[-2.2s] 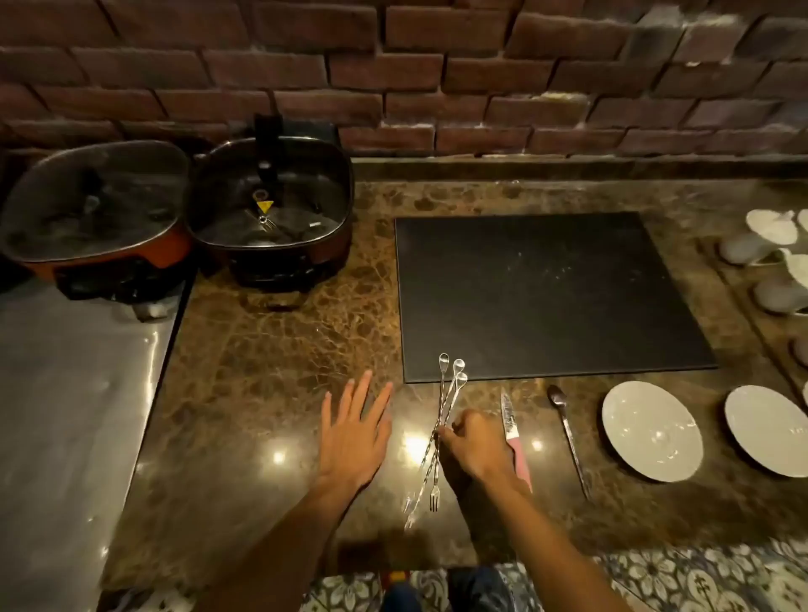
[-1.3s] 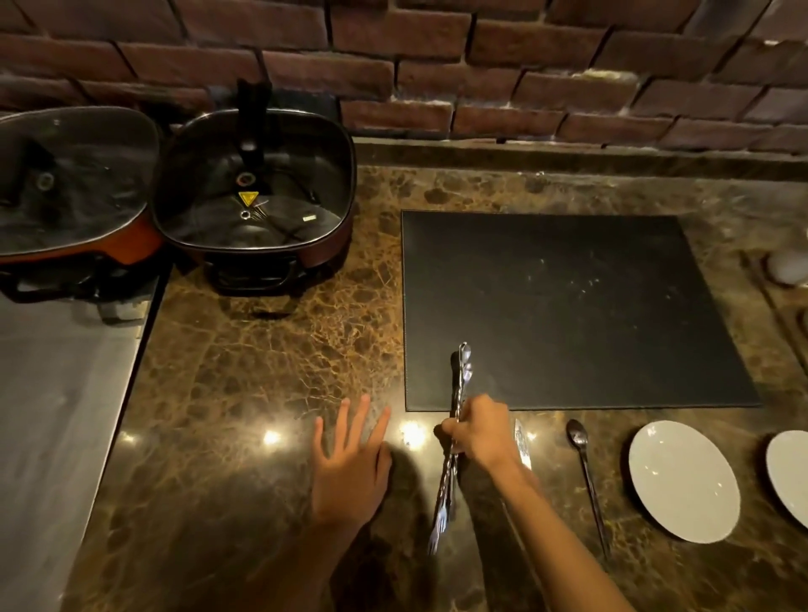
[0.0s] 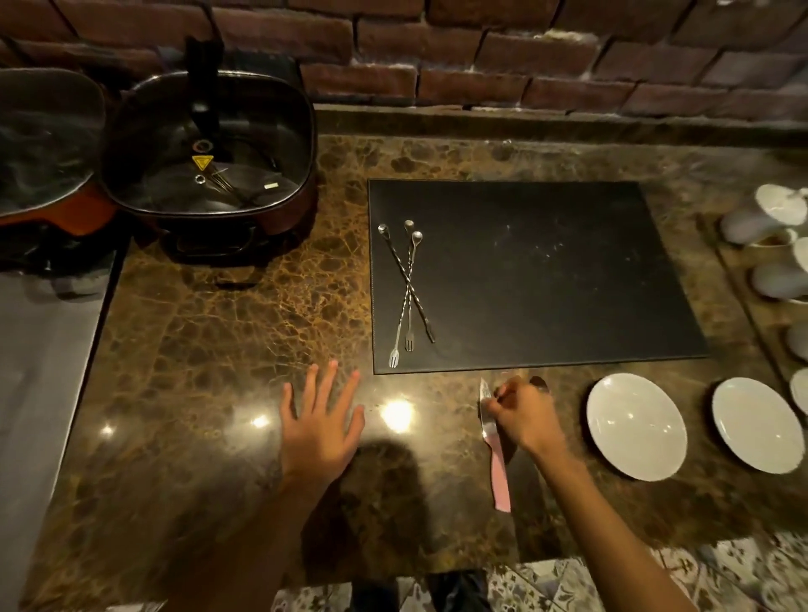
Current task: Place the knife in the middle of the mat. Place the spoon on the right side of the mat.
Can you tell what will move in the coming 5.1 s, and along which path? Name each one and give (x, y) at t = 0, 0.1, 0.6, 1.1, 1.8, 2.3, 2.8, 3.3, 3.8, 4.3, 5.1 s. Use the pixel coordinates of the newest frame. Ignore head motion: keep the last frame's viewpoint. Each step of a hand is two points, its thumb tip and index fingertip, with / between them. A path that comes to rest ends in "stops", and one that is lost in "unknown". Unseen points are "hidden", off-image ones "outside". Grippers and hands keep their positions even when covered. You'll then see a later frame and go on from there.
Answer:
pink-handled knife: (494, 445) (494, 446) (503, 427) (493, 289) (464, 282) stops
metal spoon: (539, 384) (539, 384) (539, 384) (539, 384) (539, 384) (539, 384) (558, 422) (551, 416) (550, 302) (531, 264) (528, 272)
left hand: (356, 408)/(351, 375) (362, 402)/(354, 372) (387, 401)/(360, 365) (384, 397)/(360, 366) (381, 402)/(360, 370) stops
right hand: (484, 399)/(495, 405) (482, 438)/(505, 435) (493, 437)/(505, 436) (485, 293)/(492, 285) (458, 280)/(469, 279) (503, 299)/(509, 297) (547, 433)/(548, 429) (532, 422)/(540, 427) (537, 313)/(542, 319) (524, 273)/(531, 277) (524, 279)/(535, 278)

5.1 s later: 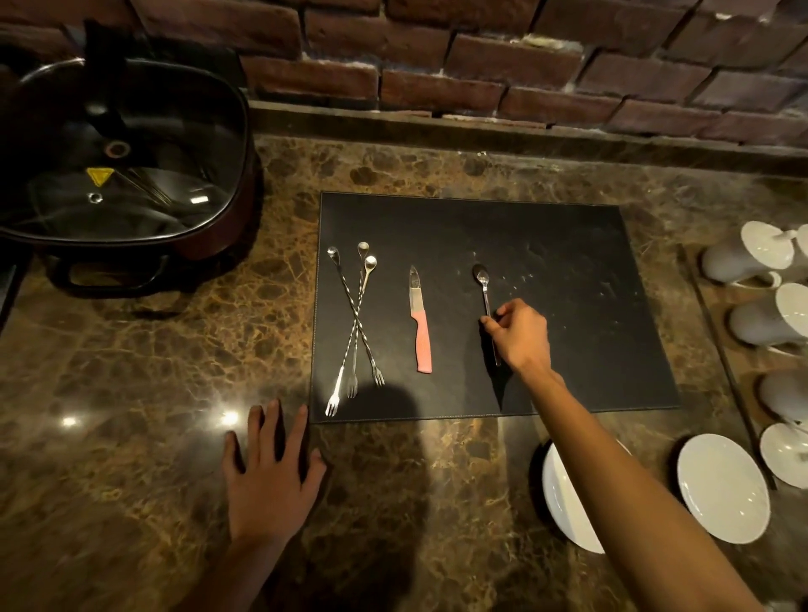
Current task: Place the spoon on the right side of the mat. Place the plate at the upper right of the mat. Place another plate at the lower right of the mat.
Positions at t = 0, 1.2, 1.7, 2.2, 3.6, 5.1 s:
white saucer plate: (576, 502) (576, 502) (593, 489) (598, 437) (553, 259) (553, 259)
white saucer plate: (722, 487) (722, 487) (722, 487) (722, 487) (722, 487) (571, 354)
left hand: (311, 453)/(293, 413) (469, 513)/(442, 463) (535, 472)/(503, 429) (518, 468)/(490, 441) (528, 467)/(496, 437) (519, 475)/(497, 436)
right hand: (485, 317)/(498, 317) (618, 458)/(629, 449) (616, 453)/(606, 448) (632, 415)/(624, 420) (705, 430)/(698, 426) (609, 337)/(604, 338)

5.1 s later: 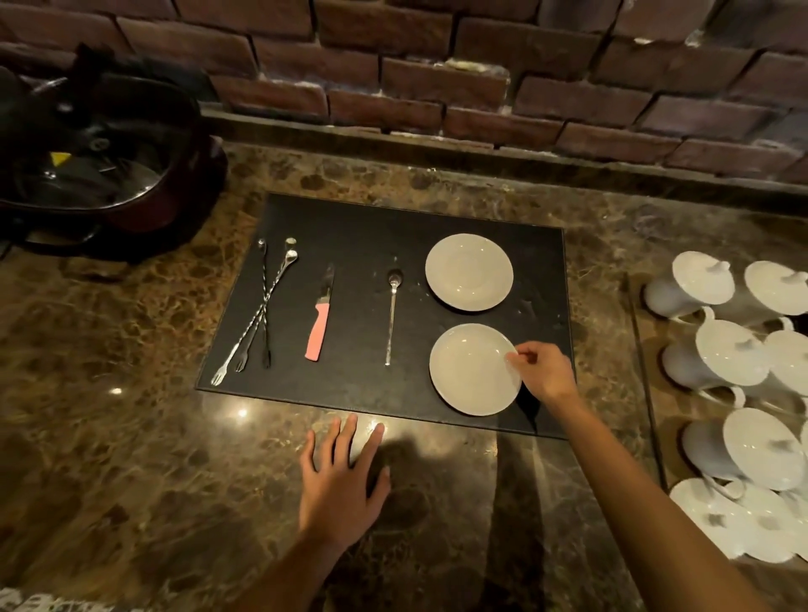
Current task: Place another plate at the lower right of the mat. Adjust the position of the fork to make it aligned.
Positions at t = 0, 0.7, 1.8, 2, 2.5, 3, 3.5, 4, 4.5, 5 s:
long twisted metal fork: (265, 303) (265, 303) (265, 303) (262, 304) (269, 303) (290, 300) (293, 307) (290, 309) (284, 305) (284, 305)
left hand: (383, 477)/(376, 436) (313, 456)/(320, 428) (158, 333)/(177, 308) (166, 335)/(180, 309) (169, 335)/(181, 307) (167, 333)/(183, 309) stops
right hand: (511, 355)/(509, 356) (452, 391)/(461, 381) (255, 333)/(250, 337) (254, 305)/(258, 308) (262, 300)/(259, 299) (286, 291)/(289, 286) (292, 305)/(291, 302) (288, 305)/(288, 307) (244, 301)/(248, 293) (247, 304)/(254, 292)

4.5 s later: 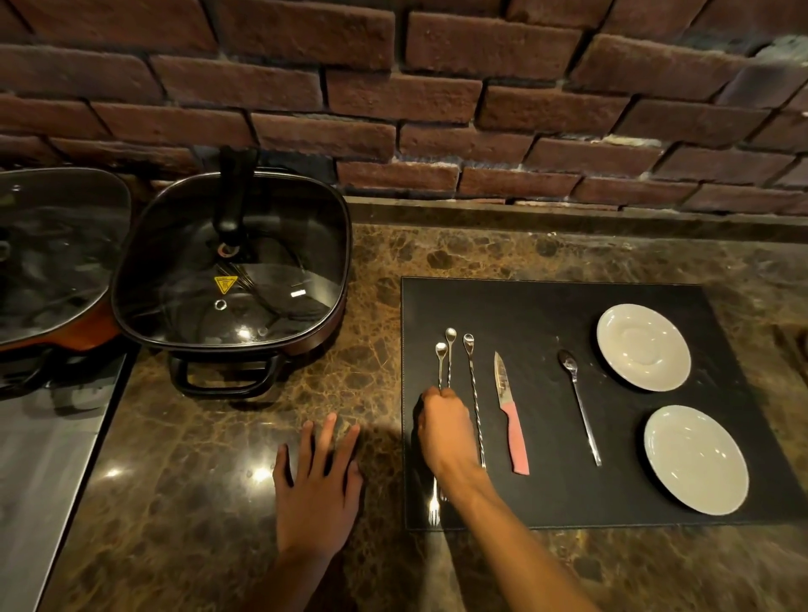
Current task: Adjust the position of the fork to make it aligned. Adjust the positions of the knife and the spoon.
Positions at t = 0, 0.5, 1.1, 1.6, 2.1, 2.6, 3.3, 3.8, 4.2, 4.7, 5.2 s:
long twisted metal fork: (437, 433) (437, 431) (420, 419) stops
long twisted metal fork: (448, 382) (448, 382) (448, 382) (441, 412) (451, 418) stops
pink-handled knife: (510, 411) (510, 411) (510, 411) (510, 411) (510, 411) (510, 411) (510, 411) (510, 411) (517, 412) (536, 412) (523, 421)
right hand: (434, 415)/(428, 402) (439, 418)/(435, 401) (427, 410)/(419, 396) (421, 399)/(423, 391) (451, 409)/(449, 394) (450, 406)/(451, 394) (484, 413)/(484, 410) (491, 402)/(493, 402) (516, 419)/(522, 423) (534, 423)/(544, 432) (519, 424)/(530, 433)

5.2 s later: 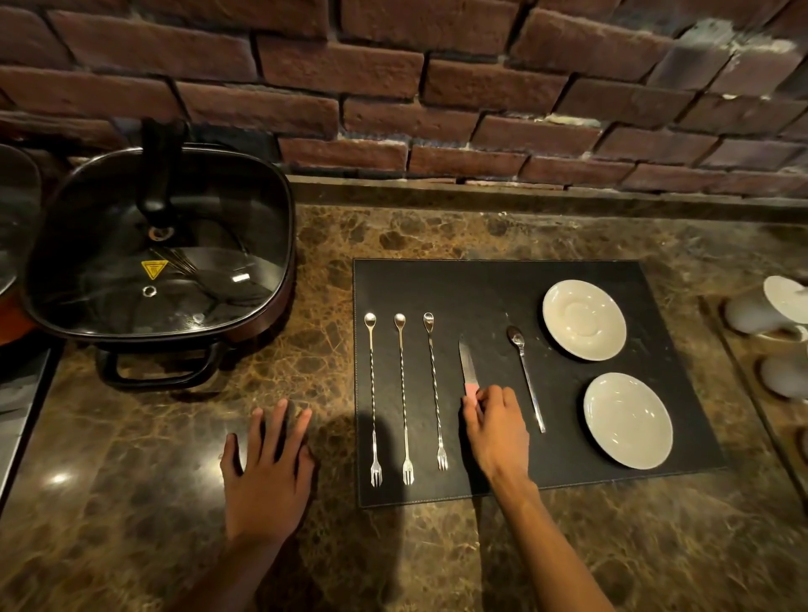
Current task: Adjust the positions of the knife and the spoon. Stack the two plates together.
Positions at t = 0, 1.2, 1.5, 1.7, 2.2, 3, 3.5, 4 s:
left hand: (300, 454)/(298, 414) (300, 452)/(299, 414) (300, 452)/(299, 413) (299, 453)/(298, 413) (298, 456)/(297, 414) (303, 454)/(303, 415) (429, 431)/(429, 417) (619, 455)/(606, 449)
right hand: (468, 398)/(479, 406) (526, 373)/(533, 377) (526, 377)/(528, 387) (525, 376)/(528, 382) (466, 402)/(476, 399) (497, 417)/(509, 414) (589, 445)/(595, 426) (708, 437)/(707, 422)

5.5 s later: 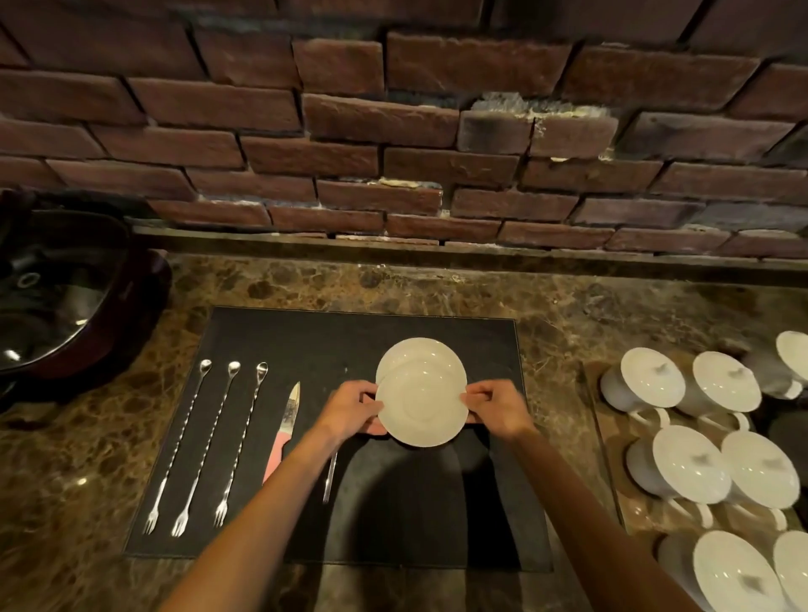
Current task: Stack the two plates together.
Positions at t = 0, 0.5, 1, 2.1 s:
white saucer plate: (420, 391) (421, 381) (423, 382) (440, 456)
left hand: (381, 408)/(386, 396) (383, 386)/(380, 368) (385, 375)/(381, 383) (395, 451)/(397, 450)
right hand: (463, 396)/(461, 395) (460, 377)/(463, 379) (460, 378)/(457, 379) (481, 450)/(475, 451)

